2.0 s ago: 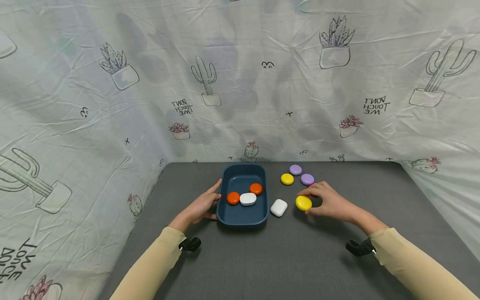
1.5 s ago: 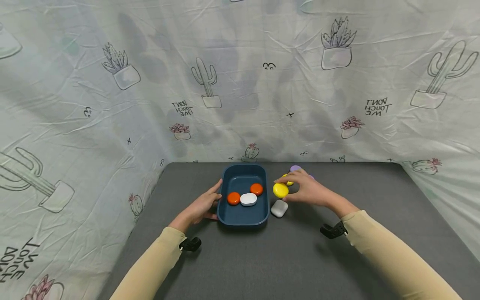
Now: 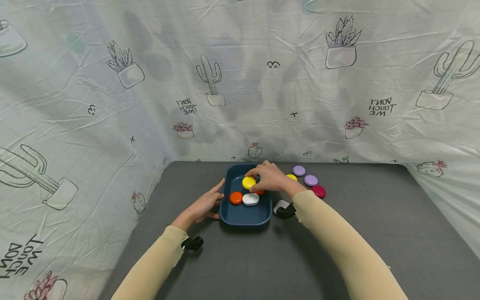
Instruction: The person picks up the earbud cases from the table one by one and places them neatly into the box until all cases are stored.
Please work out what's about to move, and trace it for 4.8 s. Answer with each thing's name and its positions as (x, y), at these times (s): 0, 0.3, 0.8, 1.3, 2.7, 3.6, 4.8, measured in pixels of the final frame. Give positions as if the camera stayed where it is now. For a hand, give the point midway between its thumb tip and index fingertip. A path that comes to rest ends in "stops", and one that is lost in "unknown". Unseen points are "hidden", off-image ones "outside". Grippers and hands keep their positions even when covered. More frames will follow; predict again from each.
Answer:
round yellow earbud case: (249, 182) (246, 183) (237, 186) stops
right hand: (245, 185) (243, 186) (246, 181) (256, 177) (313, 182) (320, 191) (318, 195)

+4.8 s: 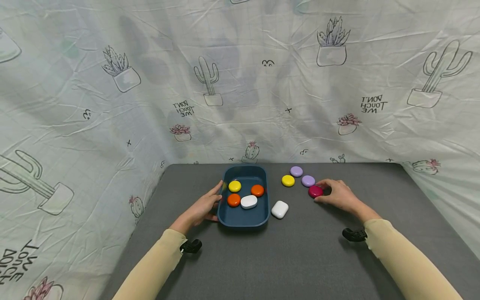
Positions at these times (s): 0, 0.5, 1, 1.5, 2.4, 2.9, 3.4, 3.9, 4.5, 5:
round magenta earbud case: (316, 192) (316, 193) (317, 194) (313, 191) (271, 177) (255, 180) (244, 184) (244, 192) stops
right hand: (315, 193) (315, 193) (315, 195) (312, 193) (269, 180) (251, 182) (241, 187) (243, 183) (261, 178) (278, 177)

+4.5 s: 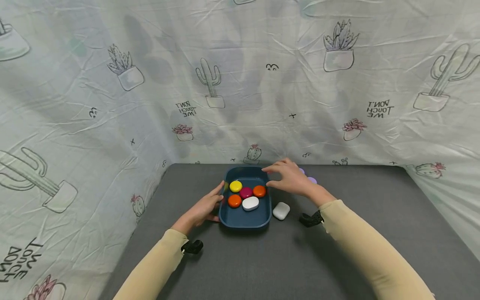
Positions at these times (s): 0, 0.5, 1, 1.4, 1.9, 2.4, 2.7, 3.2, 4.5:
right hand: (263, 179) (280, 178) (298, 182) (306, 182) (311, 180) (311, 179) (310, 180) (309, 181) (309, 184)

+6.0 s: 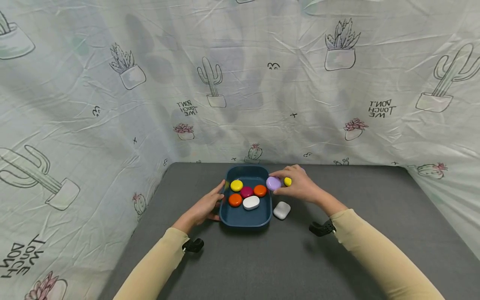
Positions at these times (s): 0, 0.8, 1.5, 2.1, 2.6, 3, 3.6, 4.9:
round lavender earbud case: (273, 183) (246, 193) (235, 213) stops
right hand: (270, 186) (243, 197) (236, 198) (250, 188) (271, 180) (285, 175) (293, 172) (288, 182)

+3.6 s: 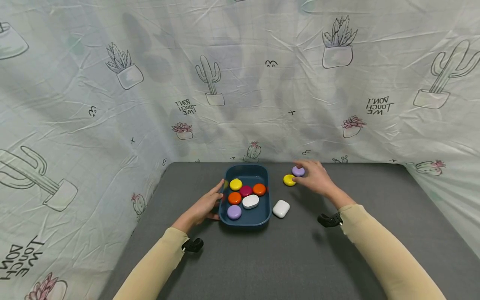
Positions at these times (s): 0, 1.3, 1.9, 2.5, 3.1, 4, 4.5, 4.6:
round yellow earbud case: (289, 180) (289, 179) (291, 183) (291, 183) (290, 183) (274, 182) (262, 192) (261, 194)
right hand: (292, 171) (287, 180) (288, 184) (288, 185) (288, 184) (271, 184) (259, 196) (258, 198)

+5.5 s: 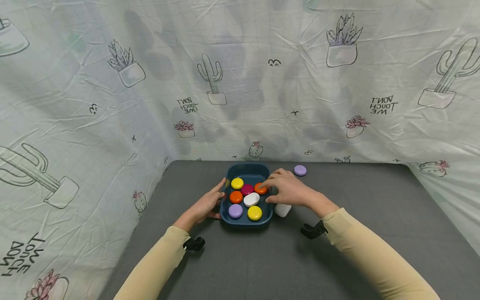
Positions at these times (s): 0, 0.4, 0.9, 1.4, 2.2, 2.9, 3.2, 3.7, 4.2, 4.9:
round lavender earbud case: (300, 170) (300, 170) (300, 170) (300, 170) (300, 170) (299, 170) (299, 170) (299, 170) (299, 168) (279, 166)
right hand: (261, 197) (268, 192) (282, 185) (297, 175) (306, 165) (299, 169) (299, 169) (300, 170) (299, 168) (277, 168)

